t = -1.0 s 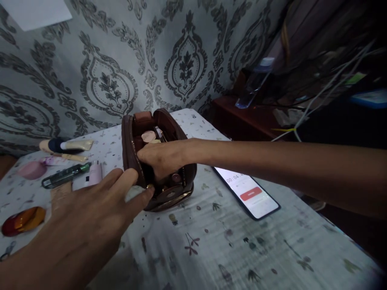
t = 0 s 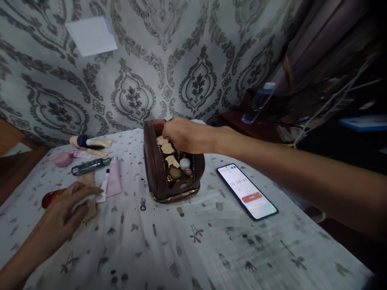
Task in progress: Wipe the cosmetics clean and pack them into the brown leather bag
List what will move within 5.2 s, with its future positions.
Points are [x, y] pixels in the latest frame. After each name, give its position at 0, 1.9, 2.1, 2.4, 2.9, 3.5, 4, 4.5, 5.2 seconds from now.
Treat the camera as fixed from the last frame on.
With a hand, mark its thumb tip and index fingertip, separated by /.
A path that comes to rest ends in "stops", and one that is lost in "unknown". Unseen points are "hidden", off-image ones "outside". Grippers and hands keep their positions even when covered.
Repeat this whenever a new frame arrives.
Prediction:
peach jar with navy blue lid: [79, 141] [93, 160] [118, 223] [138, 231] [134, 232] [134, 241] [130, 237] [128, 246] [118, 272]
white wet wipe: hidden [75, 181] [88, 208] [115, 263] [101, 263] [119, 232] [114, 275] outside [98, 268]
left hand: [89, 200]/[101, 191] [84, 158]/[84, 146] unknown
right hand: [173, 141]/[169, 148] [118, 220]/[124, 185] [112, 247]/[121, 194] [127, 257]/[136, 212] [131, 247]/[135, 215] [126, 258]/[130, 227] [123, 251]/[132, 214] [127, 257]/[128, 231] outside/[116, 249]

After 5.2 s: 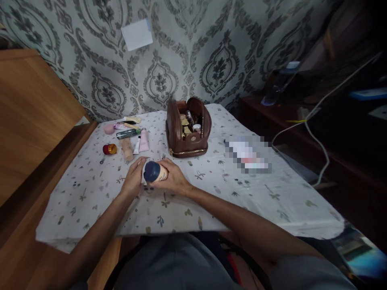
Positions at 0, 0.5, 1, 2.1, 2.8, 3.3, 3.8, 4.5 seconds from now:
peach jar with navy blue lid: [155, 172] [157, 174] [158, 175] [160, 164] [155, 167] [153, 166] [159, 163] [155, 165]
white wet wipe: [144, 171] [154, 167] [152, 165] [155, 166] [146, 169] [142, 177] [146, 172] [138, 169]
left hand: [147, 158]/[150, 161] [158, 168]/[162, 165] [152, 173]/[160, 167] [157, 174]/[165, 169] [157, 176]/[151, 156] [156, 176]/[152, 166] [154, 171]/[146, 168] [142, 171]/[144, 165]
right hand: [149, 185]/[152, 167] [152, 186]/[156, 176] [157, 170]/[153, 172] [161, 157]/[155, 164] [159, 170]/[156, 161] [155, 178]/[156, 158] [158, 172]/[163, 159] [158, 172]/[160, 162]

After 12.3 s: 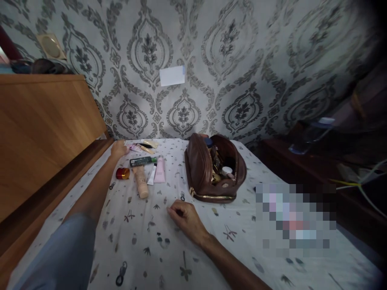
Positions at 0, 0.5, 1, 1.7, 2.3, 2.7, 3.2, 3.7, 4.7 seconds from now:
pink round jar: hidden hidden [176, 189] [190, 222] [181, 213] [179, 210] [180, 210] [175, 226] [183, 215]
white wet wipe: hidden hidden hidden [184, 209] [171, 212] [167, 207] [167, 205] [174, 210] [176, 213]
right hand: [169, 208]/[175, 219] [168, 212]/[174, 219] [167, 207]/[176, 182] [174, 225]/[172, 205] [171, 220]/[177, 198] [170, 220]/[179, 191] [171, 217]/[175, 197] [167, 232]/[168, 212] [176, 217]/[178, 201]

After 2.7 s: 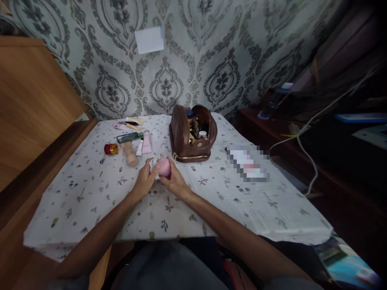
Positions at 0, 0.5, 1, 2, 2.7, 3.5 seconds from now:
pink round jar: [163, 167] [163, 164] [160, 176] [166, 167] [159, 167] [166, 163]
white wet wipe: [154, 167] [153, 164] [159, 167] [160, 167] hidden [153, 176]
right hand: [157, 177]/[164, 156] [156, 171]/[160, 159] [155, 185]/[155, 171] [160, 170]/[162, 161] [155, 178]/[160, 157] [160, 170]/[167, 157]

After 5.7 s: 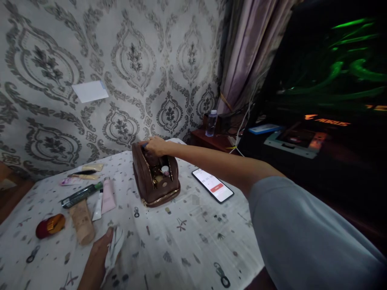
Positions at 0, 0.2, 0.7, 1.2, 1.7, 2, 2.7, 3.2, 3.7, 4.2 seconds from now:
red jar with gold lid: [51, 226] [51, 226] [51, 226] [51, 226] [58, 224] [63, 222] [135, 232] [119, 238] [119, 236] [124, 229]
white wet wipe: [114, 246] [114, 246] [116, 247] [83, 238] [49, 222] [44, 227] [128, 228] [103, 245] [105, 260] [106, 252]
left hand: [115, 224]/[120, 234] [117, 224]/[120, 236] [110, 228]/[115, 232] [74, 223]/[87, 234] [55, 223]/[54, 213] [60, 222]/[55, 214] [121, 228]/[128, 215] [110, 217]/[117, 232] [107, 219]/[119, 241] [108, 222]/[119, 242]
right hand: [150, 152]/[149, 151] [148, 145]/[146, 143] [152, 154]/[150, 155] [149, 152]/[148, 151] [108, 227]/[105, 230] [104, 258]/[101, 248] [115, 253]/[126, 226] [111, 268]/[112, 232] [111, 263]/[112, 230] [120, 245]/[118, 224]

